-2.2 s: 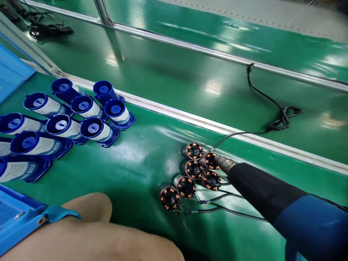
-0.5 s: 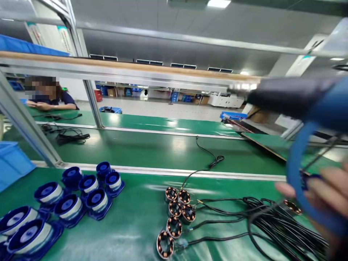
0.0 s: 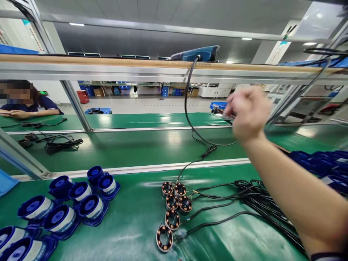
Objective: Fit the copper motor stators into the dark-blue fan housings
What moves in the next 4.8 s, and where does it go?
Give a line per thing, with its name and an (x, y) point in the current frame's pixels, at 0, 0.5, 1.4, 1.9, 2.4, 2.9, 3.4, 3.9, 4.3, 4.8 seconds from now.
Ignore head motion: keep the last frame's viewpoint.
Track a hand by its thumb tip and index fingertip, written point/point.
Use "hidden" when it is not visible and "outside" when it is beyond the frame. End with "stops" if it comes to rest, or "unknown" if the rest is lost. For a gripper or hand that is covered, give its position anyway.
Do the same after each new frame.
copper motor stator with black cable: (164, 238) (168, 237) outside outside outside stops
copper motor stator with black cable: (172, 220) (172, 220) (172, 220) (172, 220) (179, 226) (180, 249) stops
copper motor stator with black cable: (172, 202) (172, 202) (172, 202) (172, 202) (172, 202) (172, 202) (175, 208) (177, 220) (180, 230) (178, 227)
right hand: (225, 105)/(211, 106) (213, 157)/(213, 156) (189, 248)/outside (209, 234)/(201, 237) (192, 228)/(191, 236) (203, 211)/(199, 210) (202, 207)/(198, 203) (192, 218)/(192, 225) (201, 210)/(198, 214) (206, 196)/(201, 194)

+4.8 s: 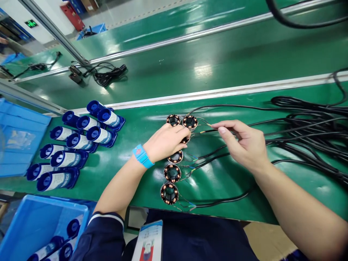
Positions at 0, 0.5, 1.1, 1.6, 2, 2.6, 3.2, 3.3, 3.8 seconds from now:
copper motor stator with black cable: (184, 136) (185, 140) (186, 143) (181, 146) stops
copper motor stator with black cable: (190, 123) (190, 123) (190, 123) (195, 123) (193, 129) (191, 128) (190, 127) (190, 127) (178, 128)
bundle of black power cables: (315, 130) (315, 130) (315, 130) (315, 130) (315, 130) (315, 130) (315, 130) (315, 130) outside
left hand: (188, 146)/(189, 139) (183, 146)/(193, 149) (188, 147)/(196, 150) (196, 130)/(203, 130) (191, 128)/(196, 128) (171, 125)/(178, 122) (178, 129)/(181, 121) (181, 132)/(188, 125) (181, 136)/(174, 133)
right hand: (219, 130)/(213, 127) (201, 137)/(195, 139) (216, 124)/(210, 127) (211, 114)/(209, 125) (214, 113)/(206, 123) (177, 110)/(178, 117) (209, 82)/(203, 83) (258, 66)/(247, 68) (331, 138)/(326, 100)

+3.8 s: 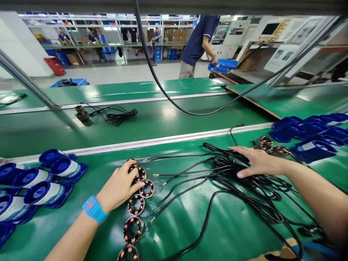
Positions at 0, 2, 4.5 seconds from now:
copper motor stator with black cable: (136, 205) (126, 216) (122, 208)
copper motor stator with black cable: (131, 165) (128, 173) (165, 151)
dark-blue fan housing: (68, 170) (68, 170) (162, 154)
bundle of black power cables: (242, 170) (226, 198) hidden
left hand: (142, 183)/(137, 180) (138, 220)/(133, 197) (150, 161)/(146, 143)
right hand: (233, 173)/(225, 147) (193, 180)/(187, 168) (160, 157)/(164, 144)

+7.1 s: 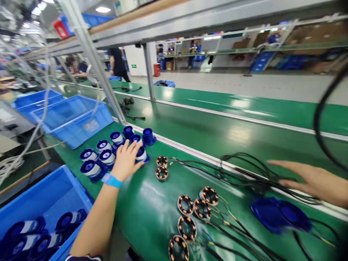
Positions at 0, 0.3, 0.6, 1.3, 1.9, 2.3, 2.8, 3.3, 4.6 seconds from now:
copper motor stator with black cable: (202, 210) (202, 210) (202, 210) (202, 210) (202, 210) (202, 210) (202, 210) (224, 204) (250, 214)
copper motor stator with black cable: (209, 196) (209, 196) (211, 191) (254, 201) (238, 205) (247, 215) (289, 215) (309, 218) (309, 218)
dark-blue fan housing: (140, 154) (141, 164) (162, 168) (232, 203) (233, 207) (241, 217) (284, 217) (303, 221) (303, 221)
dark-blue fan housing: (149, 137) (149, 137) (149, 137) (149, 137) (149, 137) (149, 137) (150, 133) (209, 183) (232, 215)
left hand: (143, 161)/(143, 145) (142, 168)/(138, 153) (168, 177)/(158, 154) (242, 228)/(249, 194) (226, 215)/(236, 188) (177, 146)/(171, 128) (156, 134)/(149, 124) (214, 194)/(216, 169) (226, 218)/(249, 194)

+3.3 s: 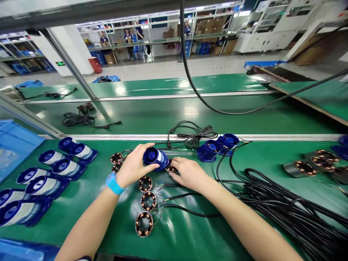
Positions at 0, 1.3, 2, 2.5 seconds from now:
copper motor stator with black cable: (172, 167) (180, 165) (179, 170) hidden
dark-blue fan housing: (156, 158) (176, 172) (175, 174) hidden
left hand: (158, 165)/(155, 145) (173, 177)/(180, 152) (171, 178)/(178, 151) (111, 150)/(101, 132)
right hand: (171, 171)/(171, 168) (181, 176)/(180, 159) (175, 180)/(175, 163) unknown

